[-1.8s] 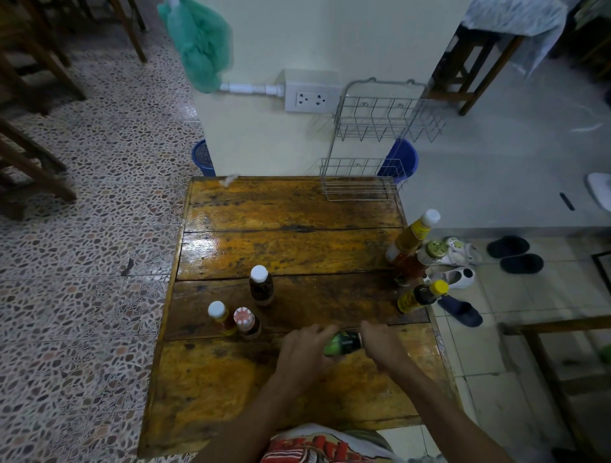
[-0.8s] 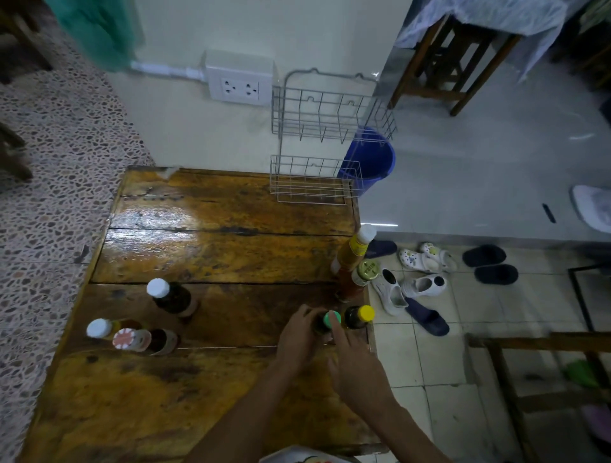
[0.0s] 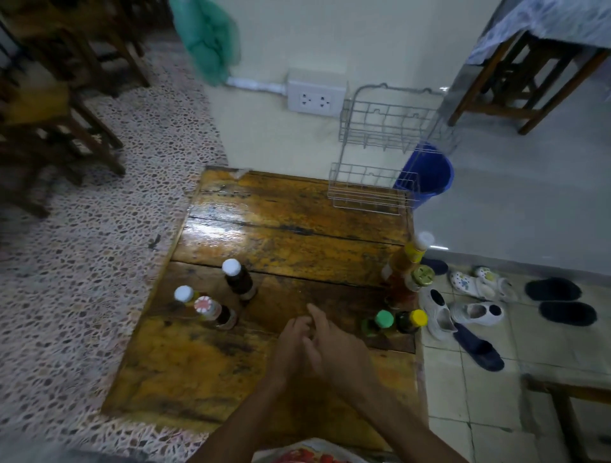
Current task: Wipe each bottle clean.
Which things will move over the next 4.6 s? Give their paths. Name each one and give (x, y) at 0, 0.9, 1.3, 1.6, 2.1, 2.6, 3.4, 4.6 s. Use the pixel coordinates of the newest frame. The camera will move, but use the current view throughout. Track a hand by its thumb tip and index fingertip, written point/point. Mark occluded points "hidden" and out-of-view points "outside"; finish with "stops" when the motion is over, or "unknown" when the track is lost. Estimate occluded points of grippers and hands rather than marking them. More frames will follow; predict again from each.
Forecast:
dark bottle with red-and-white cap: (216, 312) (231, 329) (279, 333) (280, 337) (270, 345) (277, 355) (282, 361) (371, 284)
left hand: (324, 342)/(321, 329) (253, 339)/(249, 312) (276, 343)/(275, 313) (264, 347)/(268, 324) (265, 354)/(265, 337) (259, 358)/(267, 338) (265, 361)/(275, 342) (376, 302)/(370, 288)
right hand: (304, 336)/(312, 298) (220, 301)/(241, 315) (308, 321)/(319, 329) (318, 336)/(318, 320) (302, 329)/(308, 350) (310, 353)/(314, 371) (314, 374)/(321, 386) (377, 277)/(383, 264)

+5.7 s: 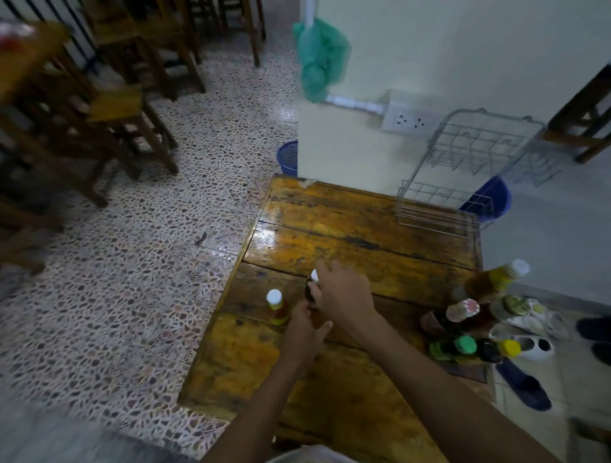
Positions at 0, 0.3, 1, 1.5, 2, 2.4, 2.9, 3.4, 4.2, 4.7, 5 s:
dark brown bottle with white cap: (313, 289) (320, 297) (358, 335) (353, 339) (366, 337) (362, 351) (356, 342) (371, 328) (430, 284) (431, 286) (438, 283)
left hand: (333, 319)/(321, 303) (328, 296)/(324, 296) (365, 351)/(352, 332) (361, 355)/(355, 333) (369, 354)/(358, 333) (349, 364)/(344, 335) (348, 352)/(343, 331) (381, 342)/(366, 313) (448, 294)/(441, 280) (436, 299)/(425, 276) (350, 322)/(340, 316)
right hand: (309, 284)/(319, 262) (310, 292)/(321, 278) (380, 328)/(385, 330) (360, 327)/(375, 336) (395, 310)/(402, 329) (391, 335)/(390, 357) (383, 327)/(390, 341) (399, 313)/(408, 317) (450, 266)/(455, 261) (449, 260)/(456, 255) (360, 274)/(370, 262)

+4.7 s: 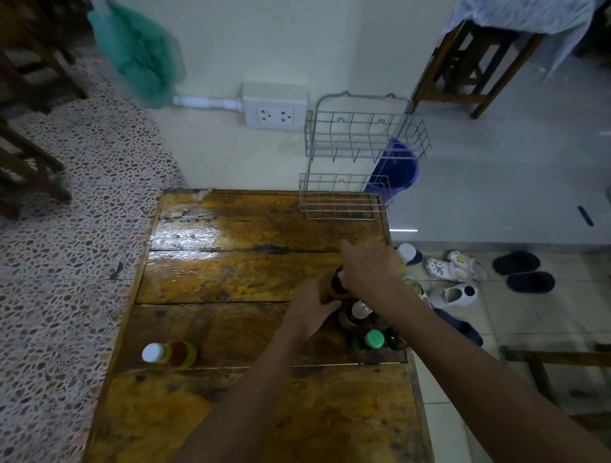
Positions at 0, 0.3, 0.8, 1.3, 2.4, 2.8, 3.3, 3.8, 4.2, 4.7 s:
red sauce bottle with yellow label and white cap: (172, 354) (172, 354) (164, 363) (206, 360) (247, 360) (255, 368) (258, 372) (263, 370) stops
left hand: (342, 298)/(331, 275) (261, 346)/(253, 339) (186, 370)/(171, 360) (217, 386)/(216, 359) (247, 388)/(246, 344) (251, 399)/(244, 372) (252, 399)/(243, 369) (259, 402)/(257, 369) (256, 401)/(249, 373) (258, 401)/(248, 376)
right hand: (339, 261)/(345, 254) (241, 304)/(251, 288) (141, 366)/(134, 340) (191, 344)/(212, 336) (255, 353)/(276, 347) (279, 348)/(292, 352) (272, 358)/(288, 362) (282, 350)/(297, 358) (300, 362)/(304, 339) (274, 357)/(291, 370)

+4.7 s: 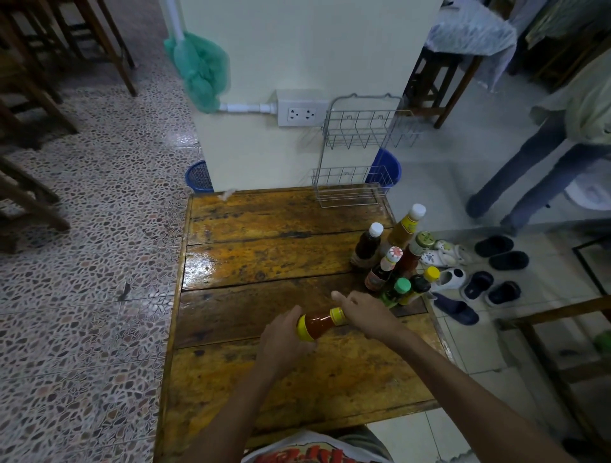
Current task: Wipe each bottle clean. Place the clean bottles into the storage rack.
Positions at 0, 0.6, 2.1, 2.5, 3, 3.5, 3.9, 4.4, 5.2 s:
red sauce bottle with yellow label and white cap: (318, 324) (335, 312) (342, 294) (336, 259) (333, 188) (328, 179) (322, 174) (321, 168) (323, 167)
dark bottle with yellow cap: (419, 284) (419, 284) (424, 280) (464, 264) (405, 165) (356, 173) (343, 172) (338, 165) (335, 167)
left hand: (318, 343)/(306, 324) (348, 333)/(329, 318) (368, 306)/(345, 295) (354, 261)/(335, 254) (352, 195)/(332, 176) (340, 179)/(333, 170) (336, 178)/(320, 171) (330, 175)/(321, 165) (333, 176)/(315, 165)
right hand: (332, 295)/(345, 310) (347, 306)/(363, 272) (413, 290)/(421, 279) (449, 274)/(461, 262) (402, 177)/(407, 149) (364, 173)/(354, 157) (346, 176)/(345, 169) (338, 165)/(341, 156) (352, 168)/(354, 160)

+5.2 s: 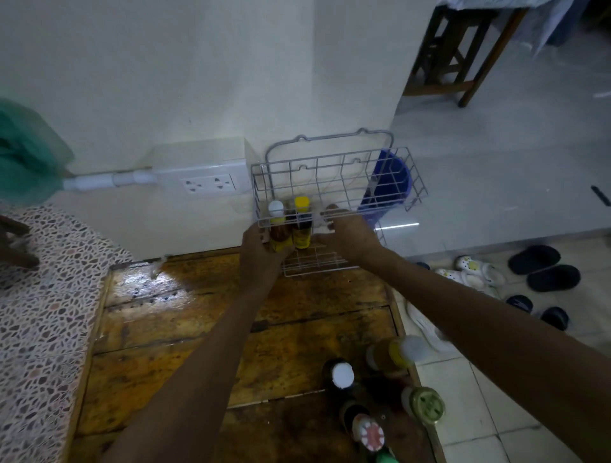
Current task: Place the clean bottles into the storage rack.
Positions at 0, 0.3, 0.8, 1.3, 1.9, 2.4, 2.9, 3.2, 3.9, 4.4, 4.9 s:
small green-capped sauce bottle: (385, 457) (385, 457) (385, 457) (379, 462) (362, 438) (363, 249) (345, 232) (342, 225) stops
dark bottle with red-and-white cap: (362, 427) (362, 427) (362, 427) (354, 424) (251, 366) (310, 257) (327, 241) (325, 230) (321, 219) (321, 218) (322, 223)
left hand: (291, 247)/(266, 229) (279, 316)/(254, 296) (355, 460)/(339, 408) (370, 452)/(360, 415) (258, 396)/(247, 368) (322, 267)/(310, 245) (336, 245)/(324, 229) (336, 234)/(323, 226) (329, 239)/(328, 236) (325, 247)/(328, 234) (299, 322)/(316, 302)
right hand: (318, 237)/(322, 221) (394, 273)/(394, 266) outside outside/(387, 448) outside/(376, 433) (367, 266)/(364, 244) (345, 242)/(343, 228) (344, 231)/(344, 212) (344, 232)/(345, 210) (344, 233)/(345, 213) (406, 265)/(416, 242)

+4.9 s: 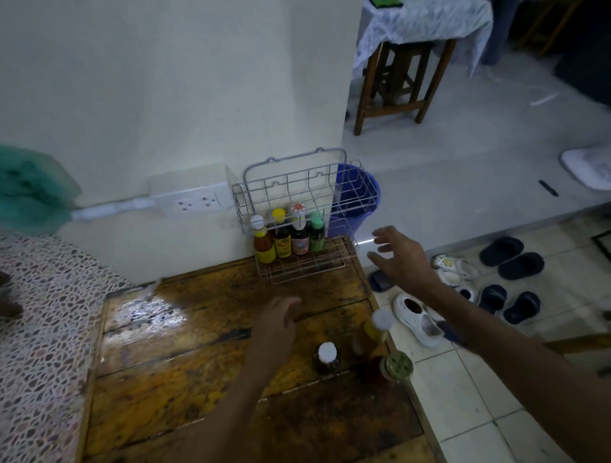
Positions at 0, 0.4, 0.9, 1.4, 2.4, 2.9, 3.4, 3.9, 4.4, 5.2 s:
dark brown bottle with white cap: (327, 358) (325, 361) (322, 336) (360, 238) (338, 219) stops
tall orange sauce bottle: (371, 332) (371, 332) (371, 332) (371, 332) (371, 332) (371, 332) (371, 332) (371, 332) (368, 324) (270, 153)
left hand: (287, 317)/(300, 298) (335, 385)/(328, 343) (319, 342)/(318, 307) (335, 300)/(317, 276) (336, 314)/(318, 287) (337, 314)/(318, 288) (335, 316)/(317, 290) (339, 345)/(336, 319) (363, 346)/(365, 319) (268, 195)/(265, 146)
right hand: (370, 254)/(376, 235) (338, 381)/(347, 348) (311, 348)/(322, 310) (356, 255)/(357, 227) (342, 228)/(342, 210) (339, 230)/(341, 213) (340, 232)/(344, 217) (386, 294)/(385, 275) (380, 337)/(366, 309) (281, 166)/(273, 117)

